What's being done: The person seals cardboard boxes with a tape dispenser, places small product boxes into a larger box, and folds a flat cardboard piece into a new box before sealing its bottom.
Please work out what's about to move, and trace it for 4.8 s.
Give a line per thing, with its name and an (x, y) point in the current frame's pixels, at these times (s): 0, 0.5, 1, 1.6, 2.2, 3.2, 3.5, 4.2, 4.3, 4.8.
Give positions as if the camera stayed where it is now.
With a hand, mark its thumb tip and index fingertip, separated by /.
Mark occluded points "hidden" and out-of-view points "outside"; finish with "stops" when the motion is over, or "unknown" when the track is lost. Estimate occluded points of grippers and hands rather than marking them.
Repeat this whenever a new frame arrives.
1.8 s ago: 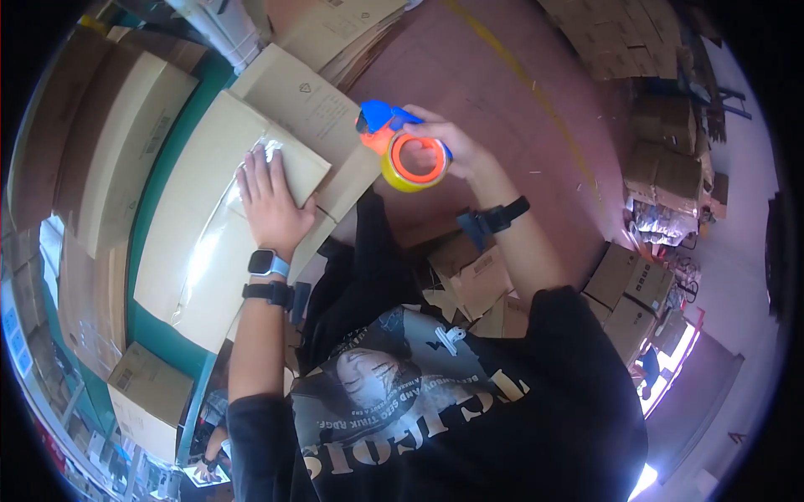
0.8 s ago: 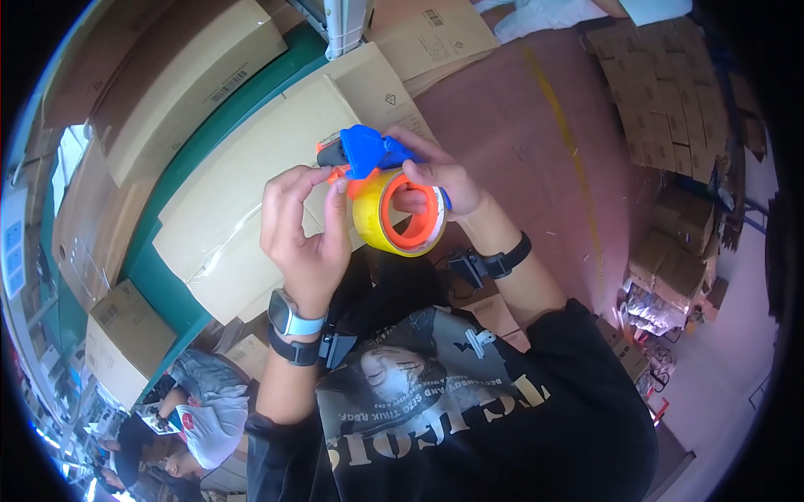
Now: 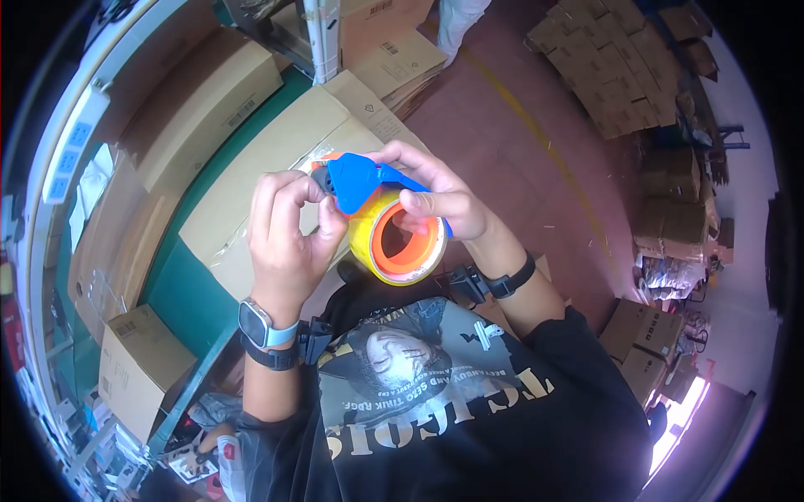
blue and orange tape dispenser with yellow roll: (381, 213) (352, 246) (354, 254) (369, 263) (369, 274) (368, 267) (406, 254) (387, 256) (379, 264) (352, 305)
left hand: (328, 196)/(317, 192) (292, 238)/(287, 229) (306, 260)/(296, 244) (322, 264)/(309, 251) (335, 277)/(324, 270) (325, 265)/(326, 264) (178, 284)/(184, 290) (365, 263)/(360, 248) (358, 263)/(353, 251) (331, 322)/(329, 324)
right hand: (401, 194)/(365, 165) (385, 231)/(339, 191) (390, 252)/(338, 195) (413, 265)/(350, 200) (418, 262)/(345, 214) (394, 216)/(338, 227) (437, 223)/(390, 231) (412, 223)/(374, 216) (405, 237)/(367, 231) (404, 301)/(338, 240)

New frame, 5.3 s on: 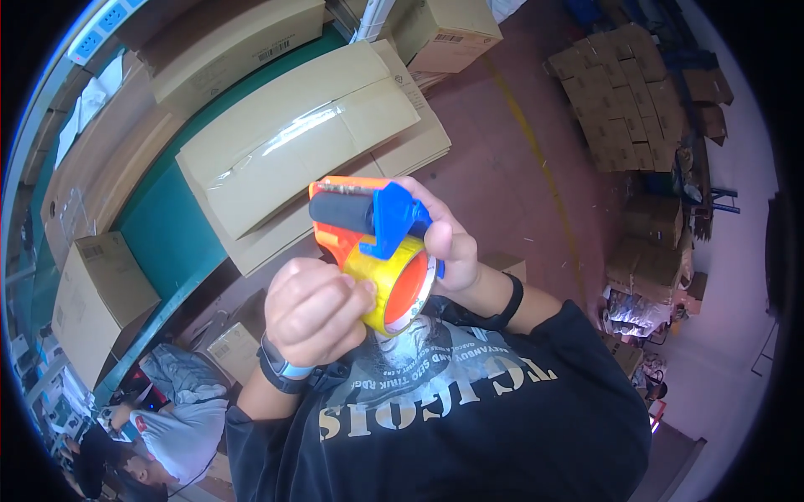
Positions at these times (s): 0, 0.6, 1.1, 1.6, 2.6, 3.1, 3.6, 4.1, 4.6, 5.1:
blue and orange tape dispenser with yellow roll: (381, 251) (382, 254) (411, 225) (403, 226) (418, 256) (443, 208) (462, 201) (468, 186) (486, 108) (518, 68)
scrap of clear yellowish tape: hidden hidden hidden hidden (339, 128) (406, 104) (361, 80) (339, 82) (358, 38) (497, 44)
left hand: (353, 298)/(365, 291) (310, 228)/(320, 223) (345, 217)/(351, 209) (366, 252)/(368, 237) (297, 114)/(304, 117) (379, 47)/(385, 44) outside outside (330, 5)/(336, 7) (495, 46)/(468, 24)
right hand: (450, 234)/(368, 181) (453, 247)/(367, 194) (483, 204)/(381, 174) (468, 218)/(393, 175) (477, 236)/(401, 212) (496, 198)/(415, 184) (509, 179)/(435, 167) (506, 169)/(459, 156) (499, 104)/(486, 84) (540, 93)/(521, 53)

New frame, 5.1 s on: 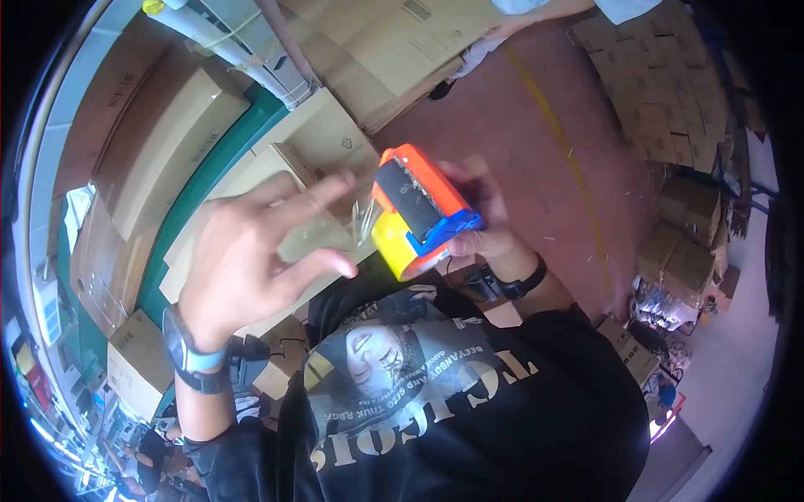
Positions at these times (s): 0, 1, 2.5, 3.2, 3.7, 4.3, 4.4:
blue and orange tape dispenser with yellow roll: (418, 213) (361, 292) (381, 323) (313, 309) (286, 241) (296, 253) (300, 249)
scrap of clear yellowish tape: (358, 220) (271, 330) (176, 293) (173, 162) (196, 139) (192, 111) (215, 97)
left hand: (338, 253)/(318, 185) (209, 141)/(238, 132) (149, 201)/(138, 214) (187, 102)/(190, 86) (200, 116)/(198, 121) (196, 105)/(196, 104) (222, 85)/(217, 91)
right hand: (448, 253)/(433, 170) (419, 228)/(344, 249) (422, 279)/(351, 268) (341, 334)/(309, 304) (296, 270)/(281, 245) (290, 260)/(286, 249) (287, 256)/(286, 246)

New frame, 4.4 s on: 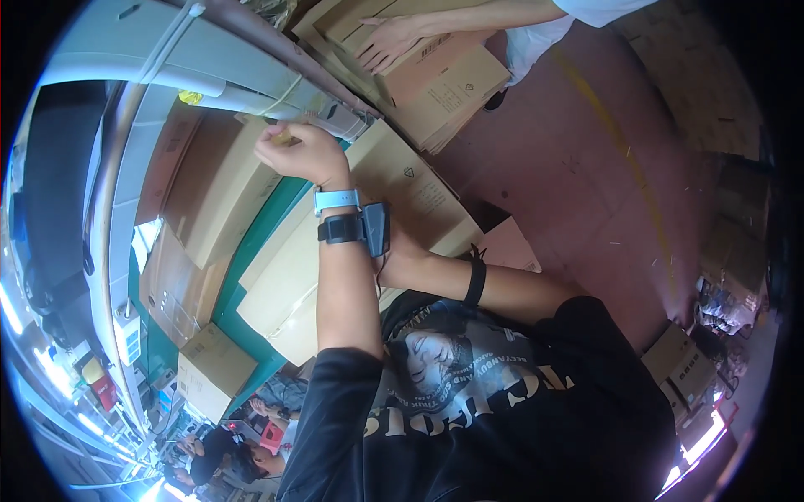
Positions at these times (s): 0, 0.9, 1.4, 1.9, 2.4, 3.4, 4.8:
blue and orange tape dispenser with yellow roll: (369, 259) (402, 222) (422, 200) (387, 155) (374, 160) (473, 273) (396, 189)
long taped cardboard box: (291, 289) (291, 289) (291, 289) (315, 282) (316, 278) (313, 286) (346, 318)
scrap of clear yellowish tape: (283, 134) (310, 119) (310, 106) (318, 99) stops
left hand: (285, 122)/(282, 127) (321, 127)/(312, 116) (320, 116)/(308, 114) (335, 238)/(302, 230) (346, 226)/(309, 216) (418, 239)/(412, 223) (378, 250)/(334, 245)
right hand: (357, 266)/(356, 257) (350, 253)/(339, 248) (426, 185)/(414, 181) (388, 132)/(373, 143) (345, 152)/(352, 148) (472, 272)/(469, 254) (383, 192)/(379, 185)

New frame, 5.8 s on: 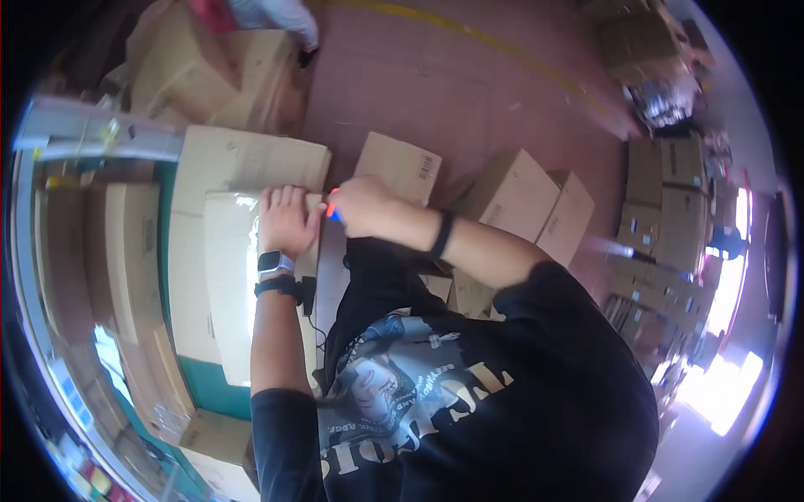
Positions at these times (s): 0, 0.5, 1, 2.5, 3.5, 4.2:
blue and orange tape dispenser with yellow roll: (334, 205) (415, 233) (277, 222) (301, 166) (181, 260) (221, 251)
long taped cardboard box: (251, 286) (242, 285) (260, 301) hidden hidden hidden
folding cardboard carton with barcodes: (239, 169) (239, 169) (239, 169) (245, 275) (209, 381) (232, 347)
left hand: (323, 207)/(308, 189) (294, 186)/(278, 183) (265, 375)/(279, 381) (229, 356)/(240, 370) (201, 446)/(196, 440) (178, 394)/(186, 389)
right hand: (353, 225)/(346, 214) (416, 235)/(414, 219) (281, 218)/(254, 201) (302, 165)/(298, 160) (193, 254)/(158, 248) (229, 256)/(202, 239)

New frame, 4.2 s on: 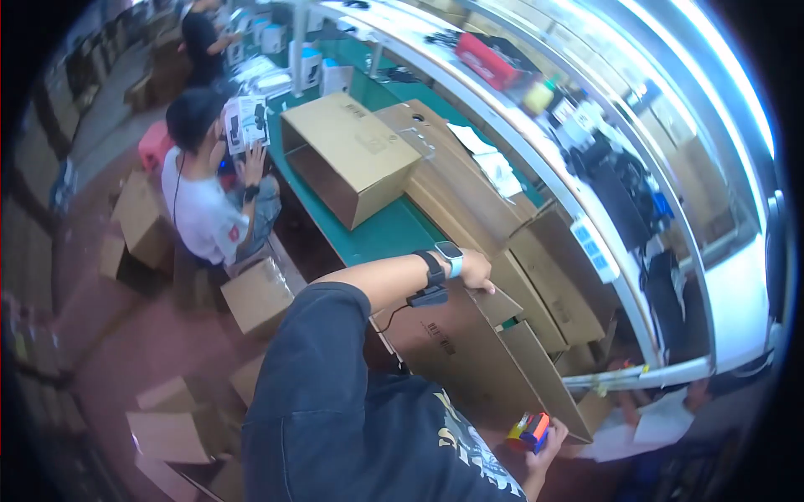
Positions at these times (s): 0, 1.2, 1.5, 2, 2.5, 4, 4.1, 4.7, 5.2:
blue and orange tape dispenser with yellow roll: (531, 433) (558, 347) (541, 363) (503, 360) (510, 366) (490, 352) (490, 351) (519, 378) (547, 417)
left hand: (494, 292)/(477, 283) (420, 340)/(440, 302) (448, 329)/(447, 282) (468, 344)/(465, 319) (477, 327)/(473, 339) (393, 307)/(392, 310) (393, 292)/(392, 287) (416, 332)/(447, 282) (526, 412)/(539, 408)
right hand: (529, 439)/(543, 428) (565, 360)/(556, 339) (544, 376)/(535, 361) (504, 372)/(513, 359) (506, 380)/(516, 363) (496, 368)/(507, 354) (497, 370)/(507, 354) (514, 397)/(520, 372) (547, 428)/(548, 415)

